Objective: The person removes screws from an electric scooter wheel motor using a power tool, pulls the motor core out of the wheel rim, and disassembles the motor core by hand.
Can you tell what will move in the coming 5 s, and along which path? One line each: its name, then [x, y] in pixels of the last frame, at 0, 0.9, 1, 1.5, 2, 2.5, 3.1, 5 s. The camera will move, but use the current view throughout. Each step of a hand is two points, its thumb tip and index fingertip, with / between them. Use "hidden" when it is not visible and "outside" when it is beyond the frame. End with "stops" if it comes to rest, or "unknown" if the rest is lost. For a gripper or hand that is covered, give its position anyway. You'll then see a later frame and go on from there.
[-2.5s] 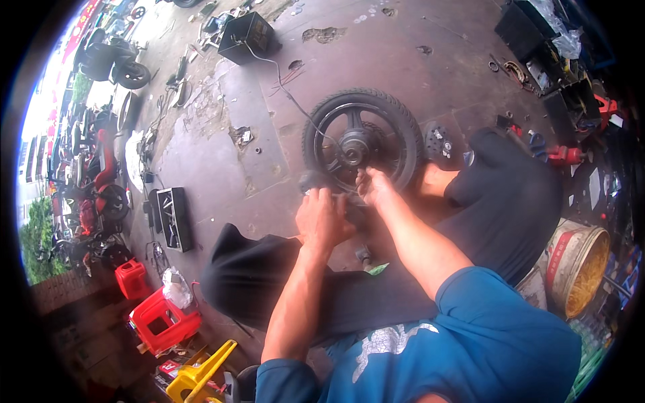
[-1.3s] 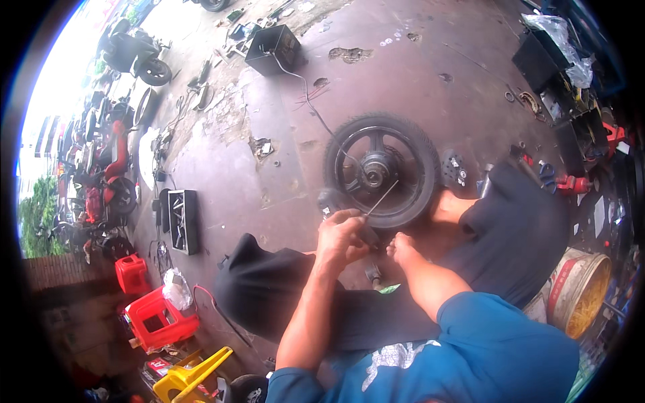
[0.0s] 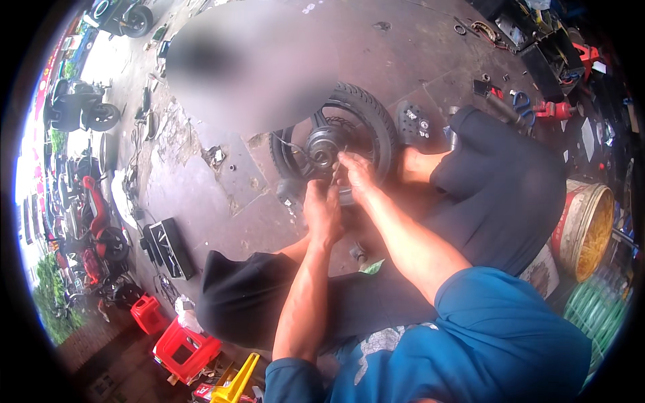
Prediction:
T-handle screwdriver with black grip: [332, 183] [332, 170] [332, 169] [333, 160] [328, 168] [315, 177] [329, 179] [331, 173]
left hand: [335, 186]/[330, 187] [355, 169]/[359, 159] [351, 175]/[356, 165] [330, 164]/[321, 152] [341, 195]/[341, 171] [305, 167]/[296, 166] [330, 190]/[328, 163] [325, 195]/[328, 168]
right hand: [339, 153]/[338, 157] [347, 147]/[334, 155] [346, 145]/[332, 151] [340, 154]/[335, 156] [337, 152]/[332, 155] [327, 161]/[319, 166] [321, 157]/[321, 166] [329, 153]/[332, 164]

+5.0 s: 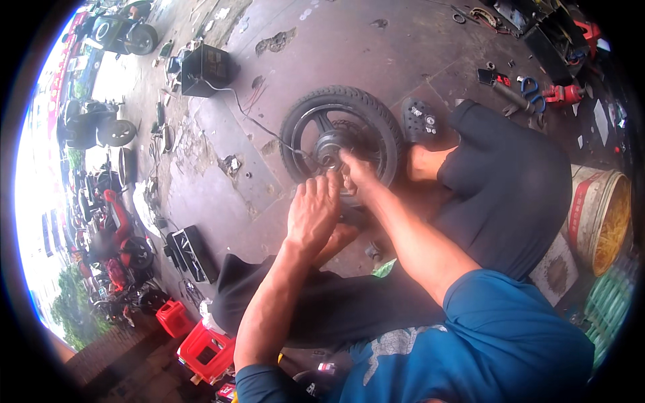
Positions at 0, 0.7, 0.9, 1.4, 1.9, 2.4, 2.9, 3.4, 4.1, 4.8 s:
T-handle screwdriver with black grip: [340, 176] [325, 171] [344, 164] [305, 187] [301, 177] [309, 166] [308, 167] [314, 166] [322, 166] [319, 173]
left hand: [332, 199]/[334, 173] [318, 164]/[311, 164] [356, 182]/[341, 165] [301, 189]/[302, 182] [306, 180]/[301, 172] [311, 170]/[306, 163] [312, 170]/[308, 165] [322, 174]/[315, 165] [308, 148]/[312, 156] [327, 178]/[324, 163]
right hand: [339, 156]/[341, 167] [354, 151]/[354, 143] [359, 149]/[356, 142] [357, 168]/[357, 164] [395, 210]/[395, 209] [373, 214]/[375, 211] [370, 213]/[371, 211] [370, 212]/[371, 210] [334, 170]/[331, 184] [312, 147]/[304, 153]

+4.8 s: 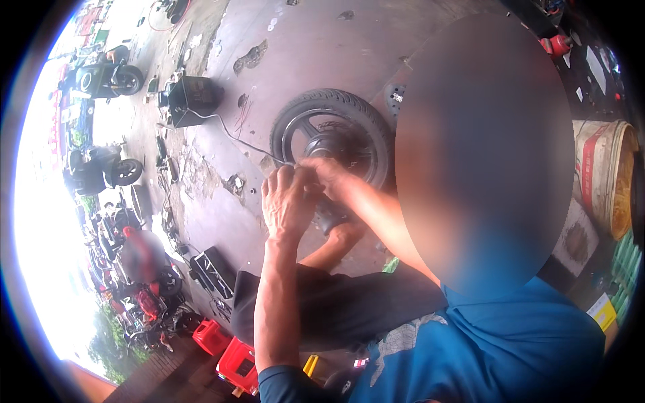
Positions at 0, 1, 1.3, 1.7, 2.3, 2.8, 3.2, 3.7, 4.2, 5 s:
T-handle screwdriver with black grip: [309, 181] [295, 174] [298, 176] [302, 164] [306, 164] [309, 165] [312, 159] [315, 152] [314, 160] [327, 152]
left hand: [316, 185]/[309, 171] [281, 172]/[289, 183] [299, 188]/[286, 178] [303, 184]/[298, 166] [321, 180]/[307, 157] [296, 169]/[305, 178] [328, 176]/[315, 156] [314, 159]/[309, 163] [300, 176]/[292, 169] [324, 144]/[316, 147]
right hand: [300, 156]/[294, 163] [297, 154]/[295, 163] [301, 154]/[302, 160] [301, 150]/[307, 157] [313, 143]/[312, 154] [316, 148]/[311, 154] [320, 140]/[316, 146] [323, 139]/[317, 144] [320, 135]/[328, 142] [334, 137]/[328, 132]

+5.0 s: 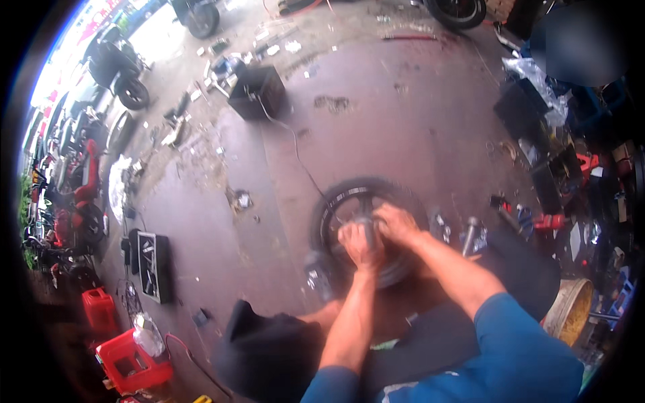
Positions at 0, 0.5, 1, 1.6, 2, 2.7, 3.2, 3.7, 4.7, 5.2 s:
T-handle screwdriver with black grip: [368, 232] [370, 236] [367, 237] [302, 262] [314, 261] [330, 253] [327, 251] [329, 244] [316, 250] [310, 254]
left hand: [375, 225]/[369, 224] [379, 230]/[373, 229] [378, 225]/[370, 230] [319, 234]/[324, 238] [332, 242]/[331, 243] [346, 241]/[343, 241] [342, 252]/[338, 249] [335, 253]/[323, 249] [325, 243]/[317, 245] [315, 252]/[305, 249]
right hand: [377, 222]/[374, 216] [379, 226]/[376, 217] [376, 225]/[373, 216] [376, 214]/[376, 210] [387, 304]/[384, 301] [367, 284]/[370, 279] [314, 253]/[324, 247] [329, 220]/[328, 241] [324, 236]/[312, 238] [316, 242]/[308, 245]

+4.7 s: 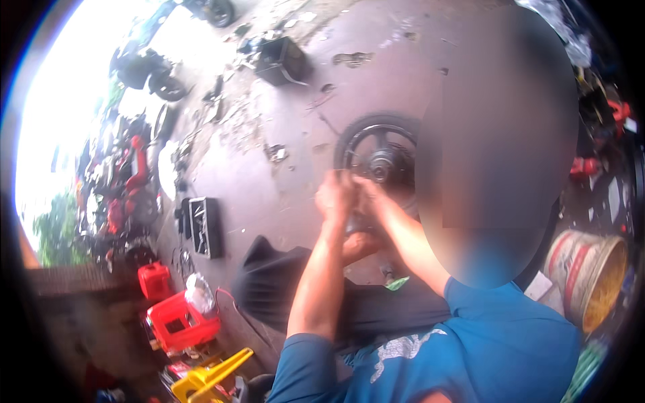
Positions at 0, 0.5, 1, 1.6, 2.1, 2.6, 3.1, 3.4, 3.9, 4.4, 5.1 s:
T-handle screwdriver with black grip: [341, 186] [336, 190] [344, 193] [339, 198] [335, 186] [346, 199] [336, 195] [351, 194] [342, 190] [343, 193] [350, 199]
left hand: [347, 177]/[342, 180] [337, 186]/[330, 185] [349, 197]/[347, 172] [327, 184]/[322, 186] [340, 185]/[331, 184] [344, 208]/[345, 180] [338, 193]/[327, 191] [348, 204]/[353, 179] [341, 193]/[333, 182] [343, 205]/[344, 184] [346, 212]/[353, 180]
right hand: [351, 175]/[341, 177] [343, 180]/[336, 184] [340, 179]/[333, 187] [341, 186]/[336, 191] [340, 177]/[335, 185] [342, 175]/[337, 186] [347, 179]/[341, 183] [345, 177]/[347, 183] [352, 179]/[348, 184] [346, 175]/[352, 186] [347, 174]/[350, 184]

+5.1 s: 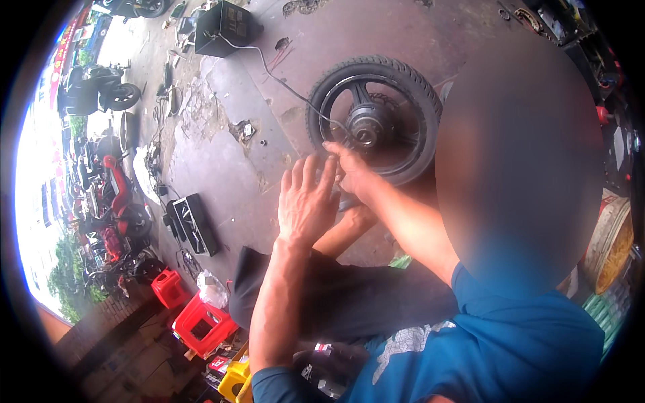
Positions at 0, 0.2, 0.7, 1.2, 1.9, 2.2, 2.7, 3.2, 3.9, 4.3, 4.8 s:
T-handle screwdriver with black grip: [334, 173] [328, 172] [317, 169] [308, 157] [308, 175] [307, 212] [308, 179] [320, 150] [332, 148] [323, 140] [326, 148]
left hand: [332, 193]/[331, 157] [322, 181]/[316, 157] [318, 174]/[307, 155] [322, 167]/[306, 146] [315, 176]/[309, 174] [305, 215]/[295, 200] [309, 186]/[299, 176] [321, 155]/[315, 147] [335, 144]/[329, 137] [322, 125]/[318, 131] [334, 146]/[319, 144]
right hand: [325, 141]/[330, 151] [327, 141]/[329, 152] [340, 138]/[337, 142] [339, 135]/[336, 142] [338, 138]/[331, 140] [385, 187]/[377, 192] [396, 198]/[389, 212] [370, 179]/[366, 192] [345, 146]/[329, 159] [329, 128]/[316, 135] [333, 131]/[320, 136]

